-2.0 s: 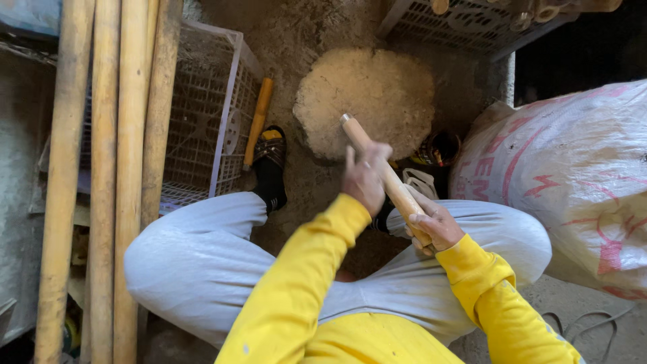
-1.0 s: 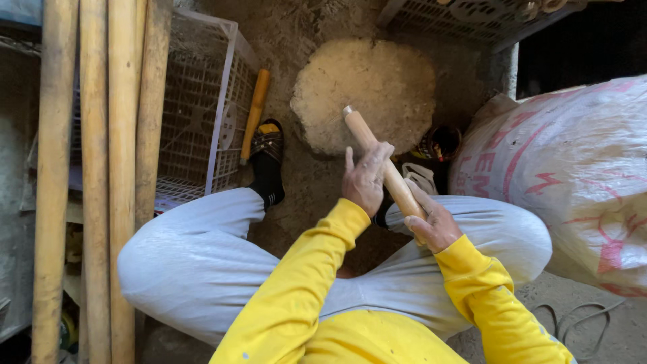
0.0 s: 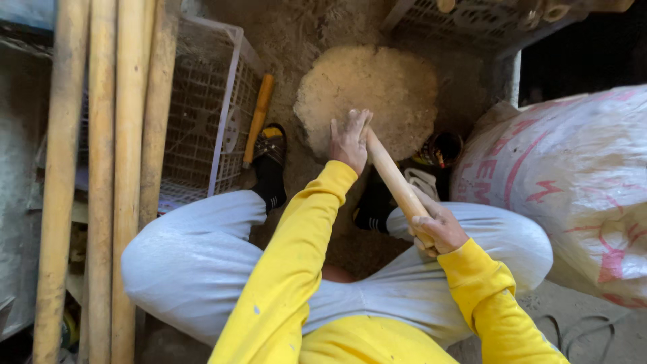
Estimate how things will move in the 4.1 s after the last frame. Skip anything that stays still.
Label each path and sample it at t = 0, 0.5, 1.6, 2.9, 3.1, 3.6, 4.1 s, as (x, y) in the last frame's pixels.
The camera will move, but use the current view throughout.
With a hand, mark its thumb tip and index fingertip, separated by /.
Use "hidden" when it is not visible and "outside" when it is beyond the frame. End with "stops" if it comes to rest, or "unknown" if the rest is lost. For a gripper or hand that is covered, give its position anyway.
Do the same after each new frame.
wooden handle with metal ferrule: (392, 181) (393, 179) (395, 175) (382, 188) (379, 186) (382, 185) (386, 185)
left hand: (372, 138)/(377, 119) (372, 136)/(377, 110) (383, 143)/(389, 118) (361, 147)/(371, 125) (374, 172)/(383, 148) (366, 160)/(371, 139) (364, 151)/(368, 129)
right hand: (415, 222)/(406, 188) (418, 218)/(405, 186) (414, 221)/(414, 184) (404, 236)/(407, 191) (401, 237)/(403, 191) (404, 234)/(407, 191) (411, 226)/(406, 193)

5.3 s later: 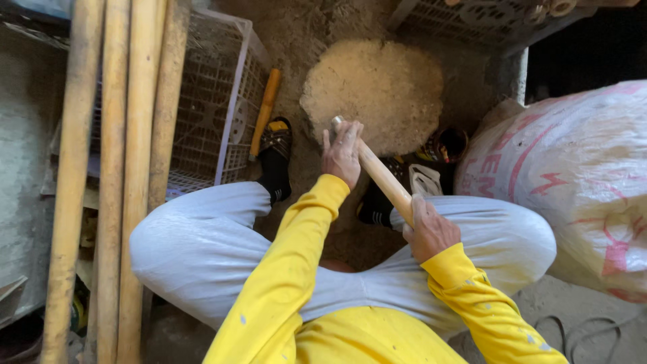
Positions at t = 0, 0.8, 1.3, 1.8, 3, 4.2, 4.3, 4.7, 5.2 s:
left hand: (362, 143)/(365, 123) (376, 176)/(380, 153) (376, 173)/(383, 149) (356, 123)/(357, 99) (384, 172)/(396, 147) (366, 143)/(371, 124) (376, 160)/(385, 140) (361, 136)/(364, 114) (363, 150)/(367, 128)
right hand: (405, 225)/(414, 198) (402, 232)/(407, 188) (403, 234)/(407, 190) (408, 223)/(409, 199) (402, 232)/(409, 191) (404, 233)/(409, 191) (403, 233)/(408, 191) (404, 229)/(410, 195) (397, 234)/(404, 190)

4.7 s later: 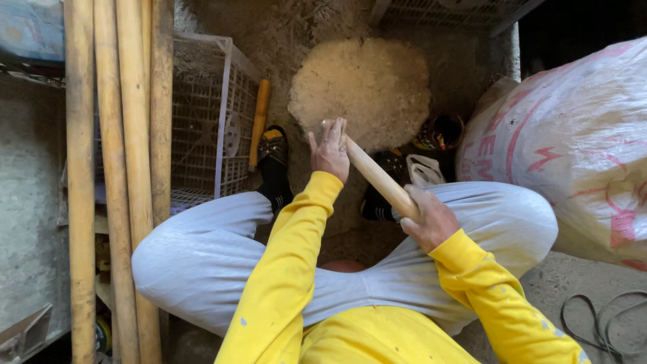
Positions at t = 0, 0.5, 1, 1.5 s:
left hand: (348, 134)/(348, 112) (352, 148)/(352, 125) (367, 166)/(373, 149) (345, 133)/(342, 109)

